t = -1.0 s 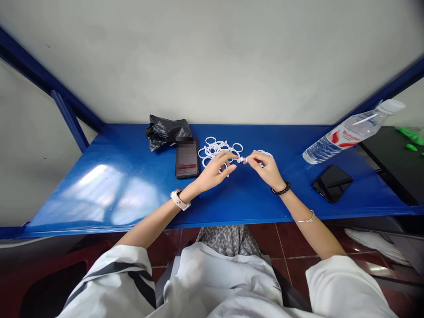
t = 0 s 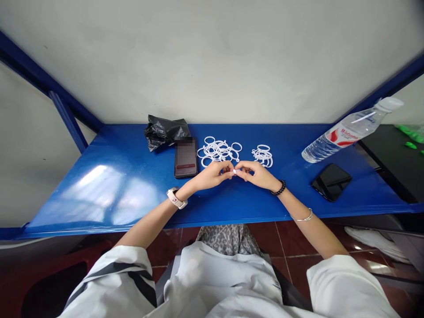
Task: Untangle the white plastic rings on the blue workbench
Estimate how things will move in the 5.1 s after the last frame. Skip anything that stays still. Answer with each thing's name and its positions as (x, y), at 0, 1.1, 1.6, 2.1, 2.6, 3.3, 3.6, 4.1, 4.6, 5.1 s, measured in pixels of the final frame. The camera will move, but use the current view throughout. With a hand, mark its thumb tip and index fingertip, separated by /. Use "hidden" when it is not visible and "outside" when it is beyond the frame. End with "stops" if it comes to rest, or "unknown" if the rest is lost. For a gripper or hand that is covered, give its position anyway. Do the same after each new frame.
white plastic ring: (234, 172) (239, 162) (260, 153) (263, 149) (263, 149) (263, 149) hidden hidden hidden hidden
white plastic ring: hidden hidden (230, 171) (235, 170) (235, 176) (240, 175) (253, 151) (260, 152) (262, 149) (262, 149)
white plastic ring: hidden hidden hidden hidden hidden hidden hidden (216, 159) (238, 175) (239, 181)
left hand: (236, 173)/(233, 176) (237, 169)/(239, 164) (230, 174)/(228, 177) (234, 171)/(231, 173) (238, 177)/(230, 181) (239, 167)/(230, 179) (229, 164)/(228, 166) (222, 166)/(222, 170) (241, 173)/(234, 181) (246, 183)/(230, 190)
right hand: (235, 172)/(234, 174) (244, 160)/(245, 169) (262, 150)/(261, 154) (239, 167)/(237, 167) (233, 175)/(237, 179) (243, 163)/(248, 177) (255, 150)/(253, 158) (263, 150)/(259, 153) (235, 175)/(239, 179) (239, 178)/(249, 187)

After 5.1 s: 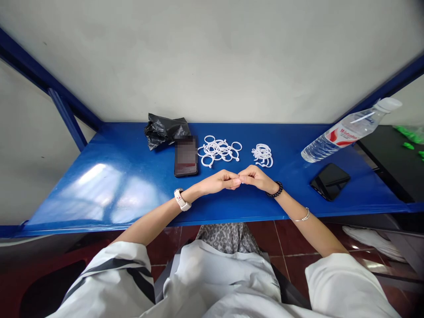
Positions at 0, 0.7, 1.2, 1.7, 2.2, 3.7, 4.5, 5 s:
white plastic ring: (240, 179) (262, 144) (261, 151) (263, 149) (263, 149) (263, 149) hidden hidden
white plastic ring: hidden hidden (207, 155) (236, 172) (236, 172) (242, 173) (261, 151) (262, 151)
white plastic ring: hidden hidden hidden (207, 161) (207, 161) (207, 161) (206, 160) (225, 168)
left hand: (247, 181)/(231, 189) (219, 160)/(216, 163) (213, 160)/(212, 163) (234, 176)/(233, 178) (242, 173)/(234, 170) (237, 168)/(228, 179) (215, 164)/(211, 165) (224, 173)/(225, 176)
right hand: (239, 177)/(249, 186) (259, 148)/(257, 154) (263, 152)/(261, 153) (235, 172)/(234, 172) (235, 169)/(236, 175) (248, 167)/(249, 173) (264, 147)/(263, 151) (261, 150)/(261, 150)

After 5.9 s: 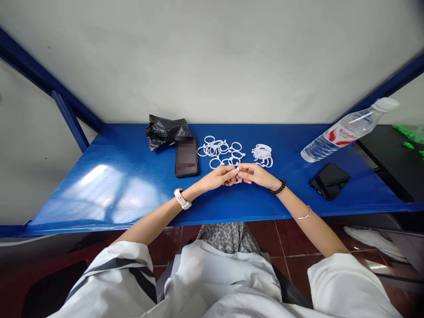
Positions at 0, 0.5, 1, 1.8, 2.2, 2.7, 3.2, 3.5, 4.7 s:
white plastic ring: (237, 173) (239, 177) (242, 174) (261, 151) (261, 150) (263, 148) stops
white plastic ring: (226, 163) (226, 163) (226, 163) (226, 163) (233, 167) (237, 165) (237, 169) (238, 172) (241, 172)
left hand: (241, 169)/(235, 181) (239, 175)/(227, 185) (237, 169)/(227, 180) (234, 173)/(232, 176) (235, 167)/(233, 171) (235, 164)/(232, 167) (239, 169)/(233, 182) (240, 171)/(232, 185) (236, 168)/(228, 182)
right hand: (237, 174)/(237, 178) (242, 176)/(242, 180) (249, 169)/(250, 176) (262, 148)/(261, 151) (262, 147)/(262, 149) (237, 169)/(235, 170) (235, 173)/(237, 174) (237, 177)/(238, 177) (245, 166)/(246, 175)

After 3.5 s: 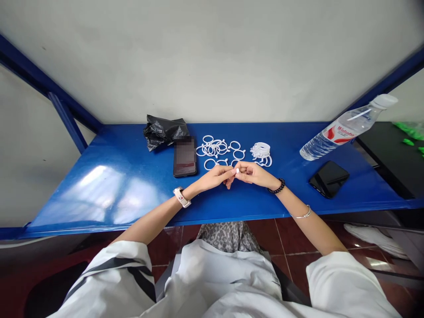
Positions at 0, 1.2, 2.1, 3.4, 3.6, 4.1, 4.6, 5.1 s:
white plastic ring: (237, 171) (239, 171) (255, 170) (255, 168) (255, 168) hidden hidden hidden
white plastic ring: (236, 164) (236, 164) (236, 167) (238, 181) (237, 182) (240, 171) (255, 170) (255, 170)
white plastic ring: hidden hidden hidden (216, 164) (216, 164) (217, 164) (217, 164) (227, 165)
white plastic ring: (210, 164) (210, 164) (210, 164) (210, 164) (210, 164) (210, 164) (208, 163) (225, 164)
left hand: (239, 170)/(230, 184) (233, 168)/(226, 181) (230, 172)/(234, 171) (241, 182)/(231, 189) (241, 183)/(230, 190) (235, 166)/(235, 170) (222, 167)/(214, 166) (229, 167)/(225, 170)
right hand: (235, 176)/(236, 177) (243, 165)/(244, 174) (253, 165)/(256, 170) (240, 179)/(242, 184) (240, 180)/(242, 185) (246, 168)/(251, 176) (253, 171)/(260, 175) (251, 170)/(255, 172)

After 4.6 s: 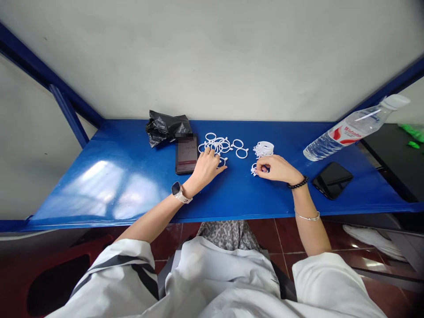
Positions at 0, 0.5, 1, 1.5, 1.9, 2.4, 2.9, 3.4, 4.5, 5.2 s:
white plastic ring: (220, 163) (230, 164) (241, 172) (241, 173) (241, 173) (243, 181) (244, 186) (244, 176) (261, 170) hidden
white plastic ring: (211, 161) (228, 162) (239, 170) (233, 167) (232, 165) (235, 171) (236, 175) (224, 163) (232, 163) (239, 165)
left hand: (224, 166)/(216, 164) (232, 166)/(228, 169) (244, 174)/(239, 179) (242, 165)/(234, 177) (242, 171)/(236, 178) (242, 182)/(236, 186) (242, 188)/(236, 192) (240, 168)/(241, 176) (237, 169)/(235, 176) (245, 168)/(232, 174)
right hand: (256, 170)/(263, 174) (255, 169)/(258, 171) (241, 171)/(241, 173) (239, 170)/(244, 169) (241, 173)/(240, 175) (246, 180)/(245, 183) (249, 186)/(247, 189) (250, 177)/(251, 182) (246, 167)/(241, 160) (235, 170)/(238, 171)

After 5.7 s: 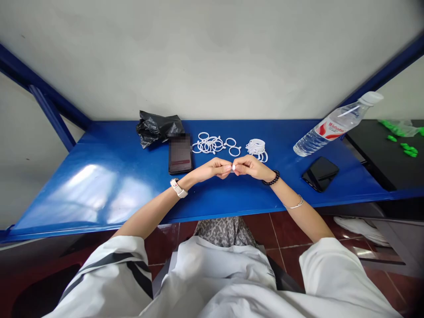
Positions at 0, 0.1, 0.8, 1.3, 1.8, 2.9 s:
white plastic ring: (233, 167) (233, 169) (252, 164) stops
white plastic ring: (235, 151) (235, 151) (235, 151) (233, 153) (231, 161) (237, 175)
left hand: (233, 167)/(221, 176) (233, 168)/(220, 176) (226, 157)/(230, 158) (232, 165)/(237, 158) (229, 163)/(228, 166) (234, 171)/(225, 180)
right hand: (233, 168)/(236, 175) (234, 169)/(237, 176) (246, 161)/(248, 166) (252, 163)/(263, 169) (253, 157)/(259, 165) (240, 176)/(242, 180)

